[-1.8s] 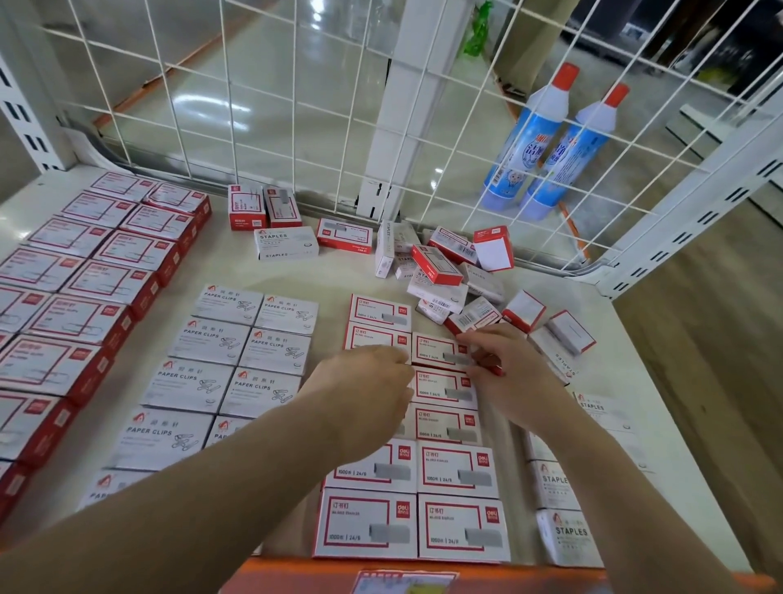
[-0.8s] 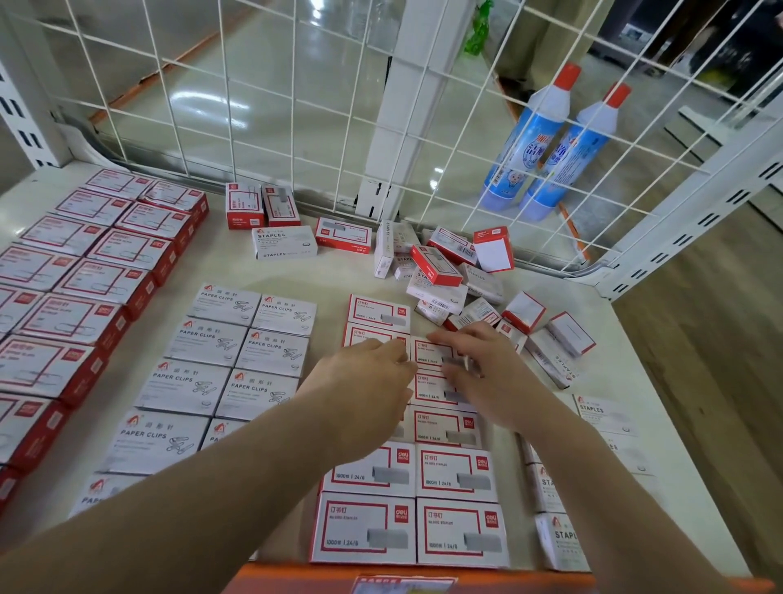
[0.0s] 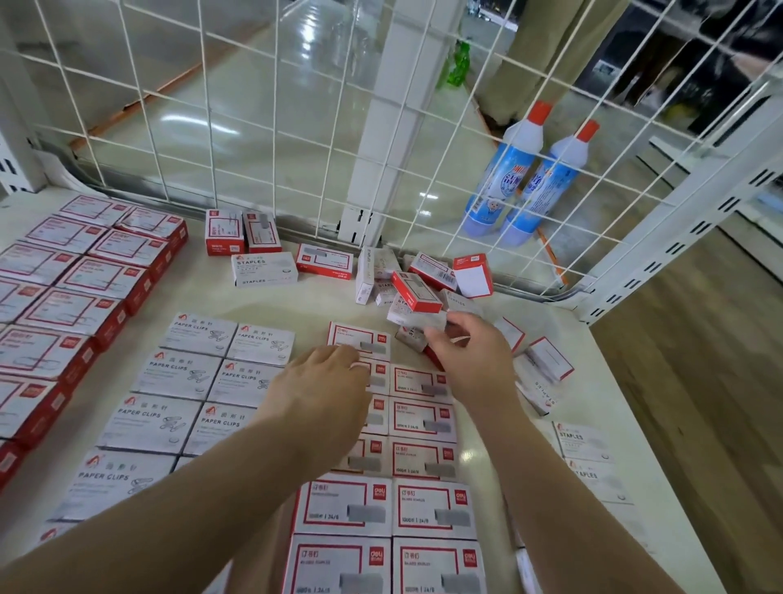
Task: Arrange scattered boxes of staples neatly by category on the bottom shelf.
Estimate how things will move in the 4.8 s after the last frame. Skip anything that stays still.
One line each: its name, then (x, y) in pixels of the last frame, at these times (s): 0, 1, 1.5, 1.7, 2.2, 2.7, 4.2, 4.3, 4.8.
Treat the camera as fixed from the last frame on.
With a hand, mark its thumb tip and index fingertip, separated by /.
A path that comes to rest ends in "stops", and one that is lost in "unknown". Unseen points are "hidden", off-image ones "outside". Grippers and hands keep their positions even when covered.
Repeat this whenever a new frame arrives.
red and white staple box: (416, 291) (422, 320) (352, 371) (333, 383) (331, 429) (348, 365) (358, 382) (369, 375) (385, 335)
left hand: (371, 386)/(381, 346) (362, 361)/(369, 333) (300, 341)/(323, 361) (285, 374)/(302, 374) (288, 379)/(318, 365) (311, 400)/(333, 411) (307, 374)/(318, 345) (320, 366)/(323, 327) (343, 376)/(362, 336)
right hand: (428, 319)/(441, 306) (430, 335)/(439, 322) (369, 400)/(380, 347) (351, 418)/(364, 352) (337, 392)/(322, 361) (387, 354)/(385, 315) (386, 410)/(380, 356) (396, 402)/(392, 354) (399, 346)/(402, 324)

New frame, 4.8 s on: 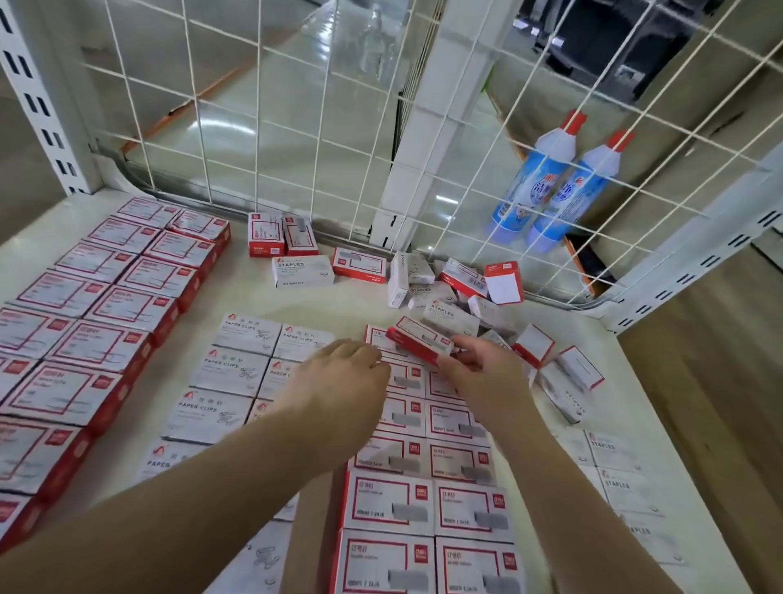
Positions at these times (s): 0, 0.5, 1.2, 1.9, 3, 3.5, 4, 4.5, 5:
red and white staple box: (421, 339) (414, 324) (428, 330) (447, 333) (455, 351) (454, 354) stops
white STAPLES box: (450, 318) (450, 318) (450, 318) (450, 318) (450, 318) (450, 318) (450, 318) (450, 318) (480, 305)
left hand: (385, 378)/(401, 340) (395, 372)/(401, 353) (409, 388)/(427, 346) (428, 384)/(435, 357) (424, 380)/(434, 355) (422, 380)/(435, 355) (425, 379)/(437, 354) (429, 381)/(439, 352) (442, 373)/(448, 347)
right hand: (436, 351)/(437, 329) (427, 334)/(427, 327) (444, 342)/(447, 318) (465, 343)/(467, 321) (470, 364)/(459, 340) (471, 371)/(458, 346) (460, 356)/(455, 338) (454, 364)/(455, 337) (482, 322)/(488, 289)

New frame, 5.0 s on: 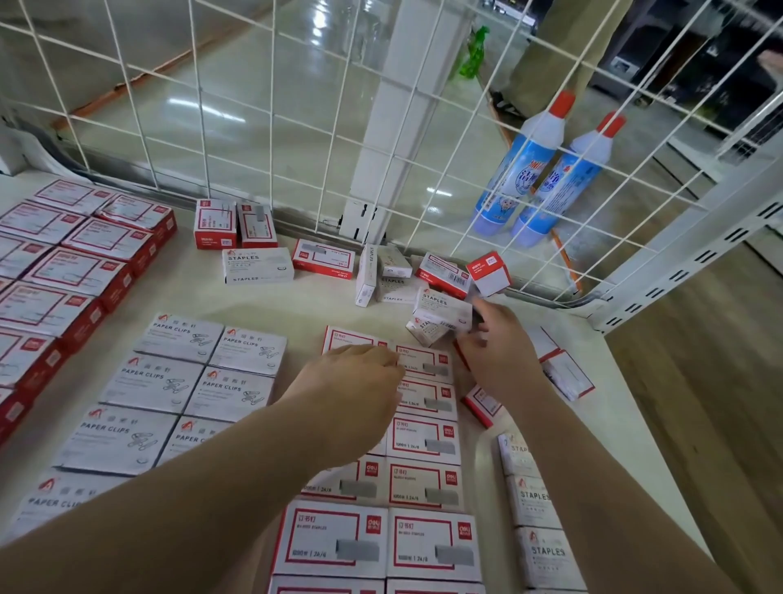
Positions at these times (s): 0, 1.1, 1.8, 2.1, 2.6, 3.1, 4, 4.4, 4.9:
white STAPLES box: (443, 307) (408, 377) (357, 436) (346, 445) (367, 439) (484, 447) (552, 425) (560, 411) (557, 395)
left hand: (407, 382)/(418, 351) (321, 360)/(325, 340) (312, 444)/(316, 413) (300, 449)/(315, 405) (265, 444)/(297, 424) (349, 486)/(362, 478) (533, 484)/(516, 459) (518, 441)/(498, 427) (542, 431)/(518, 383)
right hand: (458, 322)/(466, 286) (413, 409)/(430, 360) (383, 456)/(382, 397) (374, 467)/(376, 411) (401, 465)/(407, 410) (515, 482)/(509, 420) (563, 438)/(558, 416) (566, 422)/(563, 394) (572, 409)/(560, 381)

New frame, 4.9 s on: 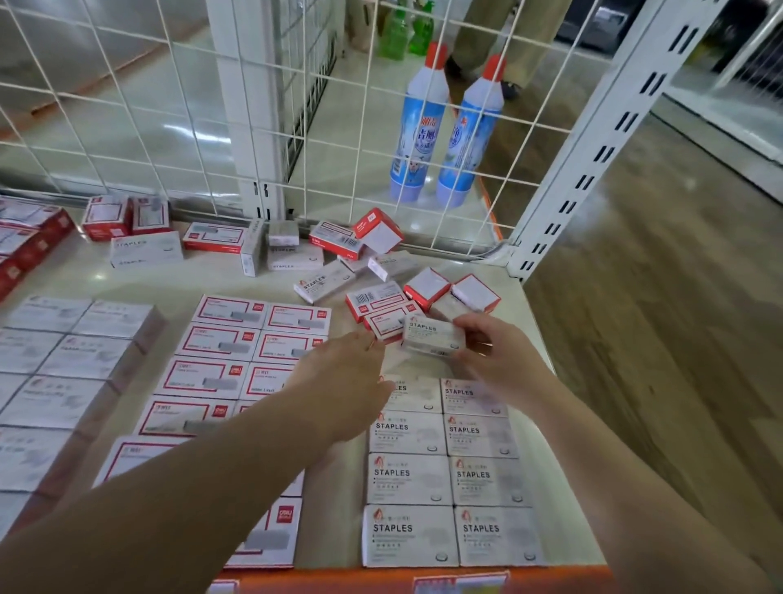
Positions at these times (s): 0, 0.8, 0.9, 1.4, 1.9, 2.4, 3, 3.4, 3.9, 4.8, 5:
white STAPLES box: (433, 336) (402, 359) stops
white STAPLES box: (450, 307) (450, 307) (450, 307) (450, 307) (450, 307) (450, 307) (469, 328) (444, 341) (408, 380) (427, 359) (424, 354)
left hand: (402, 367)/(392, 328) (399, 391)/(409, 357) (398, 393)/(409, 357) (396, 392)/(407, 361) (400, 379)/(410, 356) (431, 372)/(435, 350) (431, 365)/(435, 338) (399, 326)/(401, 333) (370, 345)/(378, 339) (403, 388)/(411, 383) (392, 370)/(408, 355)
right hand: (454, 349)/(443, 324) (433, 369)/(420, 339) (433, 373)/(420, 337) (431, 377)/(419, 337) (443, 358)/(439, 328) (480, 333)/(487, 319) (480, 341)/(489, 346) (456, 366)/(469, 332) (433, 390)/(437, 353) (456, 345)/(444, 303) (449, 354)/(434, 299)

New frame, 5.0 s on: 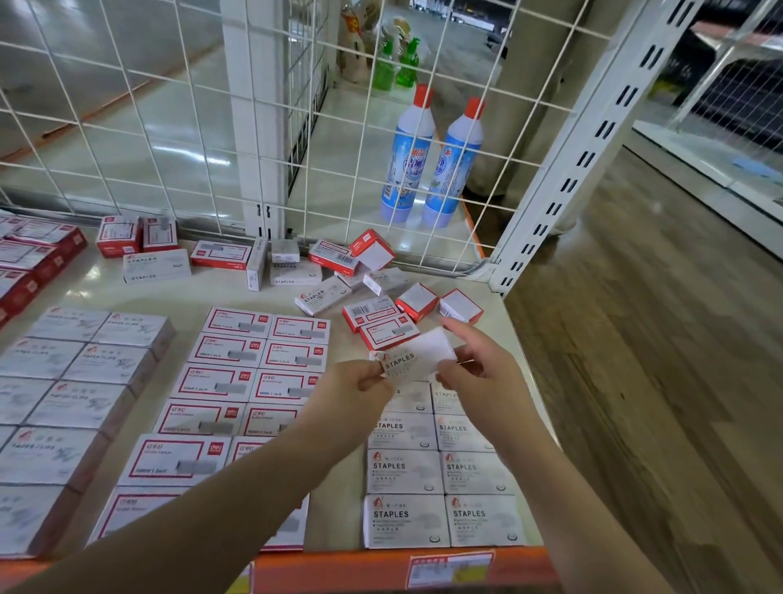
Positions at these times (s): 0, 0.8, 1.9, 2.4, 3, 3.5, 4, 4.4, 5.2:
white STAPLES box: (417, 358) (409, 370) (457, 366) (455, 365) (456, 367) (441, 363) (441, 363) (441, 363) hidden
red and white staple box: (389, 332) (389, 332) (389, 332) (389, 332) (389, 332) (389, 332) (389, 330) (406, 327) (374, 356)
left hand: (389, 373)/(401, 360) (377, 376)/(383, 356) (434, 386)/(439, 372) (431, 386)/(439, 377) (424, 380)/(435, 358) (381, 364)/(389, 349) (383, 362)/(393, 342) (380, 360)/(389, 337) (342, 351)/(349, 333)
right hand: (438, 358)/(425, 309) (431, 390)/(430, 353) (478, 380)/(464, 353) (461, 376)/(451, 347) (459, 375)/(449, 346) (440, 333)/(433, 312) (395, 341)/(386, 312) (416, 335)/(417, 313) (384, 383)/(397, 350)

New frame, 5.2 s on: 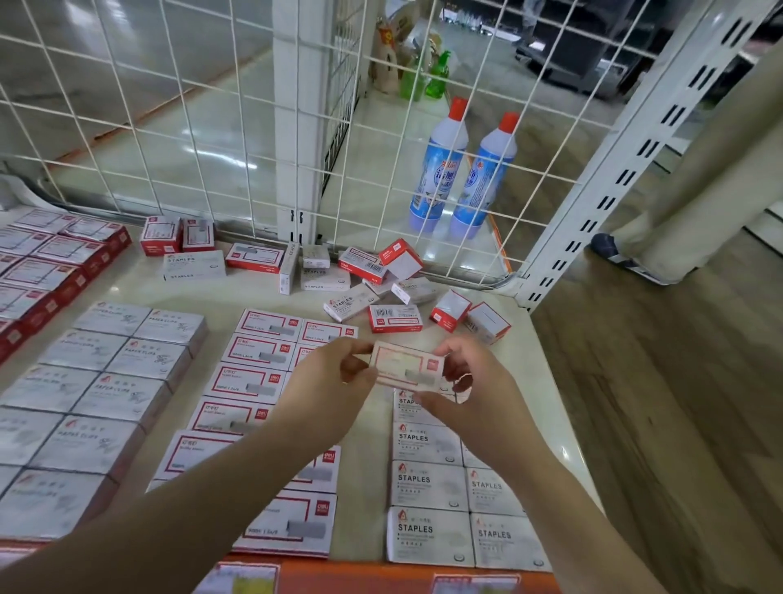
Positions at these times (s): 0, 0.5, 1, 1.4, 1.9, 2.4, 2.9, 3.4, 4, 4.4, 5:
red and white staple box: (406, 366) (391, 367) (350, 323) (305, 303) (281, 296) (275, 300) stops
left hand: (372, 360)/(380, 342) (357, 359)/(361, 342) (286, 342)/(295, 311) (265, 334)/(280, 301) (263, 329)/(281, 315) (262, 323)/(278, 316) (267, 319)/(277, 312) (275, 319)/(288, 308) (309, 329)/(324, 306) (311, 332)/(323, 306) (295, 317)/(302, 297)
right hand: (413, 394)/(429, 362) (406, 391)/(411, 350) (363, 340)/(372, 320) (321, 307)/(320, 290) (293, 300)/(295, 287) (301, 296)/(294, 286) (299, 300)/(296, 283) (349, 292)/(342, 278) (331, 318)/(355, 301) (317, 310)/(355, 298) (336, 331)/(363, 290)

